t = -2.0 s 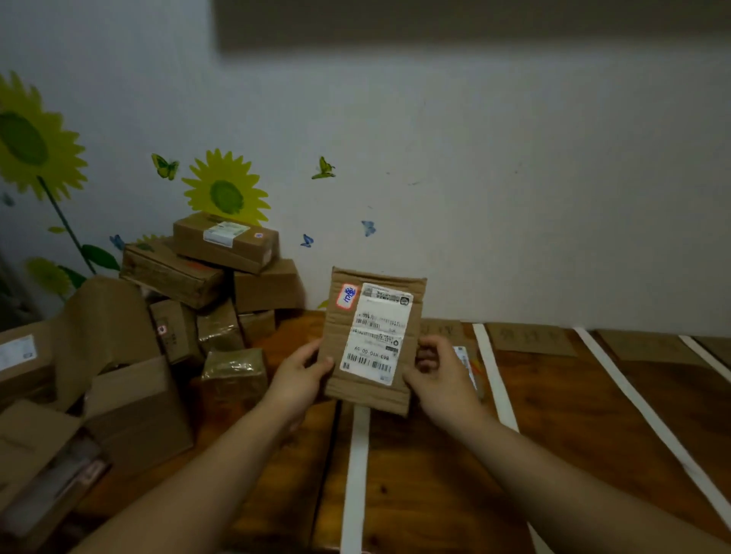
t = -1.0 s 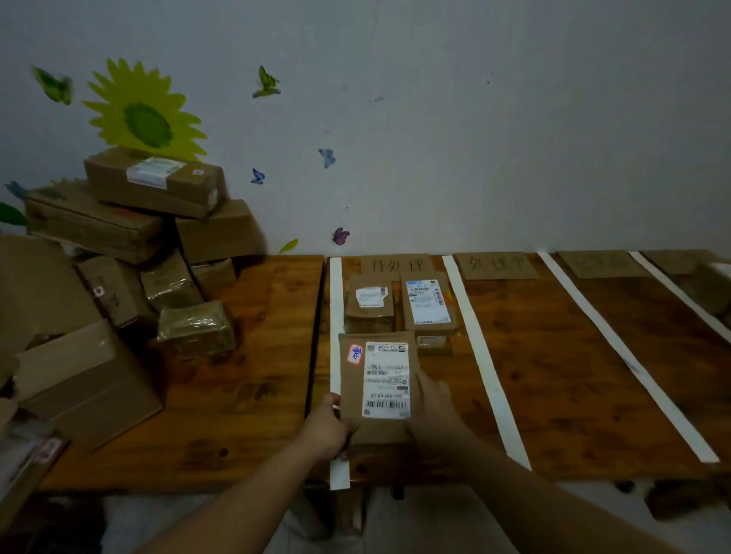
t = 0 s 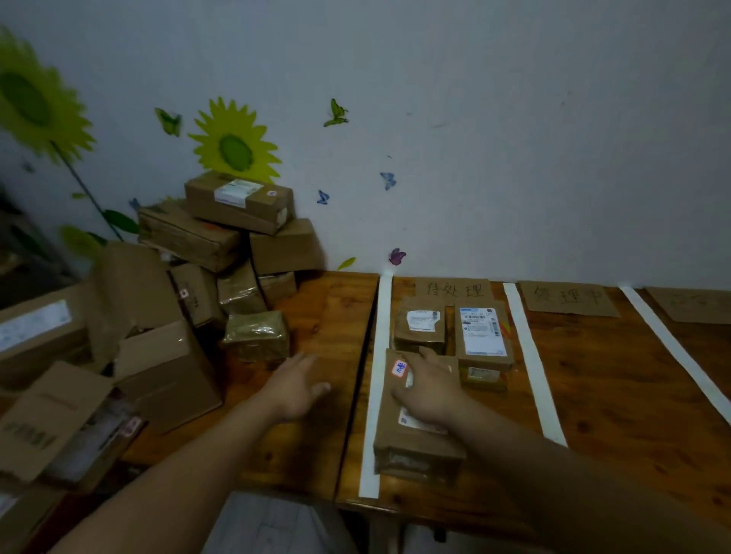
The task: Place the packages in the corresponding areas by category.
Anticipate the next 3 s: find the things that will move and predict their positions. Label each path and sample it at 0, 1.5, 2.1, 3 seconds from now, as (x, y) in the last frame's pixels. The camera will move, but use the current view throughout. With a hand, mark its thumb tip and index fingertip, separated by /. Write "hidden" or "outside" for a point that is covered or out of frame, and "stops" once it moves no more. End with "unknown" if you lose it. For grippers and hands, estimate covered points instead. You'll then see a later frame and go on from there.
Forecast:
cardboard box with white label and blue handwritten mark: (168, 375) (228, 383) (234, 375) (537, 422)
left hand: (330, 379)/(316, 347) (194, 393)/(186, 384) (180, 432)/(168, 398) (512, 458)/(502, 405)
right hand: (386, 383)/(400, 347) (242, 359)/(256, 369) (260, 421)/(271, 380) (550, 470)/(572, 411)

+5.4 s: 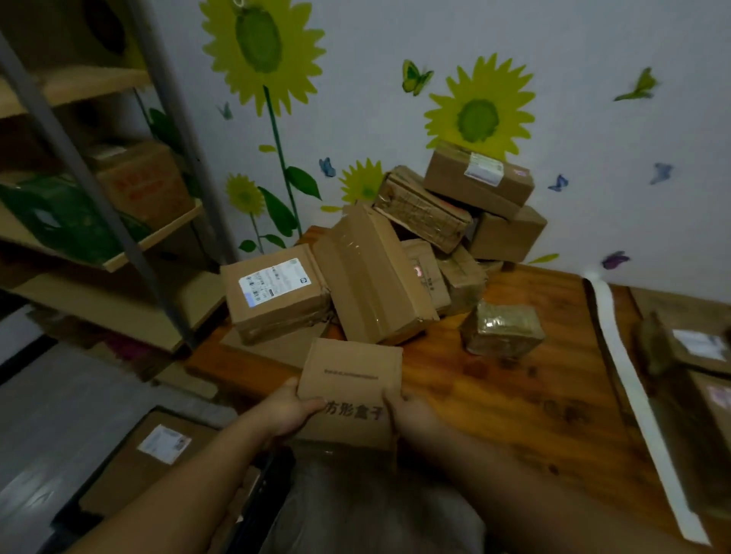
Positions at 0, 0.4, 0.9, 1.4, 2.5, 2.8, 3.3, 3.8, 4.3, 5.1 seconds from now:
square box with printed Chinese characters: (348, 397) (399, 383) outside outside outside outside outside outside outside hidden
left hand: (326, 398)/(308, 386) (360, 372)/(348, 344) (662, 448)/(637, 381) outside outside outside outside outside outside outside
right hand: (383, 388)/(377, 401) (445, 383)/(462, 387) outside outside outside outside outside outside outside outside

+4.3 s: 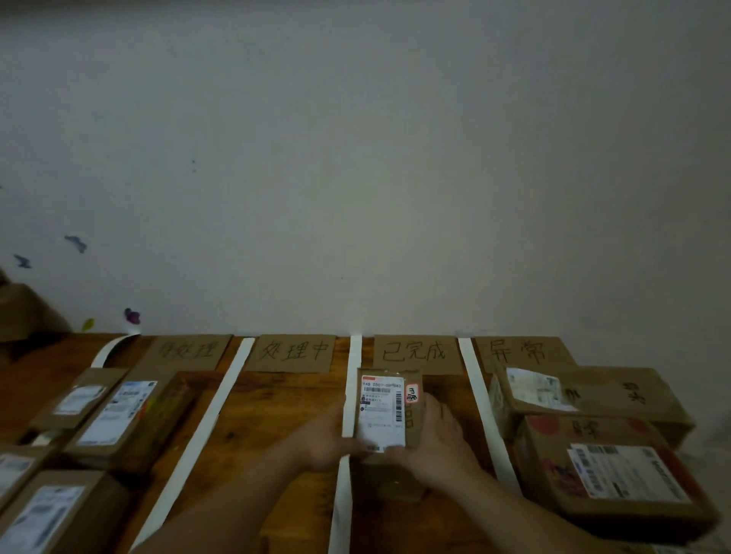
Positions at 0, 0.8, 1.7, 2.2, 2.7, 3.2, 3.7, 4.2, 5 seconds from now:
left hand: (369, 441)/(360, 391) outside outside outside outside outside outside outside outside
right hand: (377, 447)/(413, 388) outside outside outside outside outside outside outside unknown

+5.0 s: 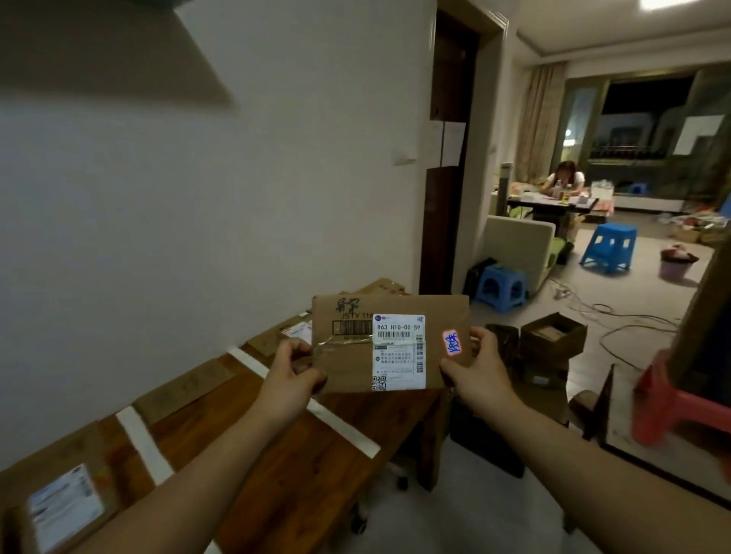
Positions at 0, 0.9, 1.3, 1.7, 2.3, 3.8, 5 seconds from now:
long cardboard box with wraparound label and sticker: (391, 343) (462, 314) (441, 298) (434, 301) (434, 299) hidden hidden
left hand: (321, 370)/(314, 348) (430, 330)/(422, 323) (416, 308)/(404, 306) (417, 311)/(402, 312) (425, 310)/(405, 313) (270, 412)/(212, 411) unknown
right hand: (440, 357)/(466, 323) (490, 310)/(491, 299) (464, 287)/(465, 280) (450, 288)/(446, 282) (445, 287)/(437, 279) (308, 368)/(278, 355) outside

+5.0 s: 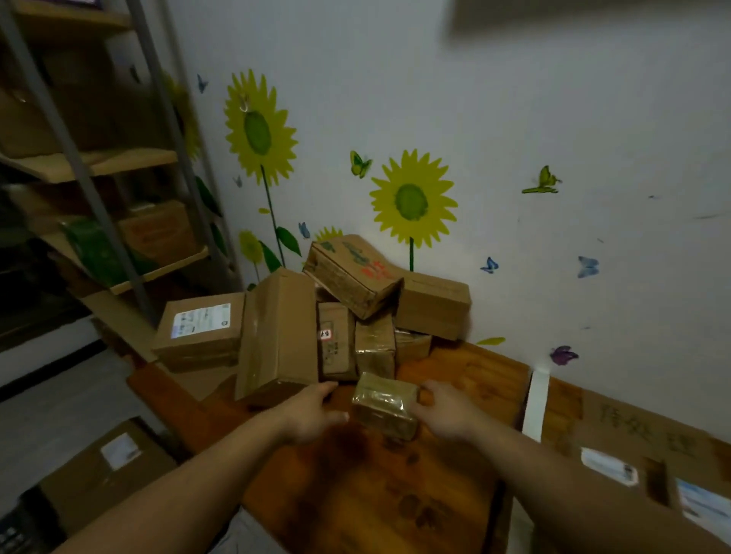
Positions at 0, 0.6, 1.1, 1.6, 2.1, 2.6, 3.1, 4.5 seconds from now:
small box wrapped in shiny tape: (385, 406) (387, 402) (380, 353) (404, 441) hidden hidden outside outside
left hand: (349, 411)/(334, 377) (373, 359)/(376, 387) (351, 371)/(359, 336) (386, 455)/(395, 366) outside outside outside outside
right hand: (403, 400)/(415, 380) (410, 377)/(423, 393) (396, 371)/(416, 337) (410, 463)/(444, 416) unknown

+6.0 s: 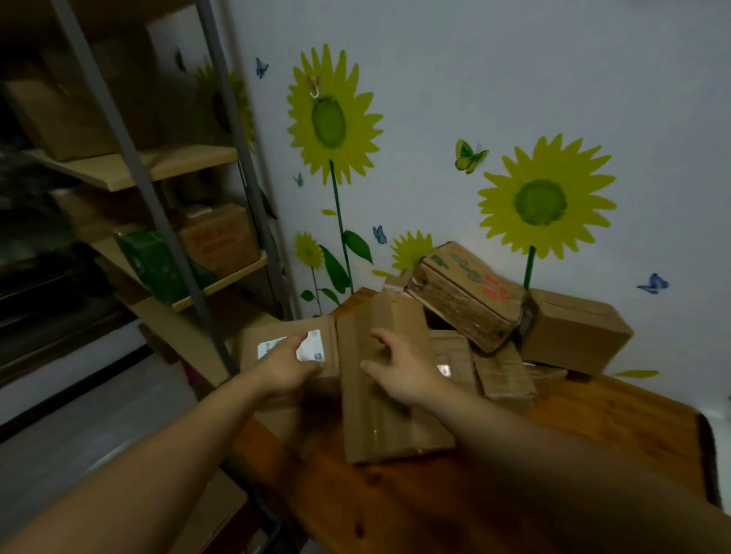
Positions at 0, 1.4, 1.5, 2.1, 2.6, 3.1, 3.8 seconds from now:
flat cardboard box with blue-cornered white label: (290, 356) (274, 353) (273, 353) (223, 314) (234, 307) (414, 401) hidden
left hand: (325, 359)/(306, 327) (257, 363)/(246, 344) (255, 362)/(243, 343) (202, 326)/(199, 307) (214, 311)/(214, 286) (375, 334)/(384, 290) unknown
right hand: (359, 358)/(371, 324) (295, 359)/(317, 336) (297, 356)/(322, 333) (255, 330)/(280, 300) (273, 335)/(310, 303) (524, 461)/(538, 463) unknown

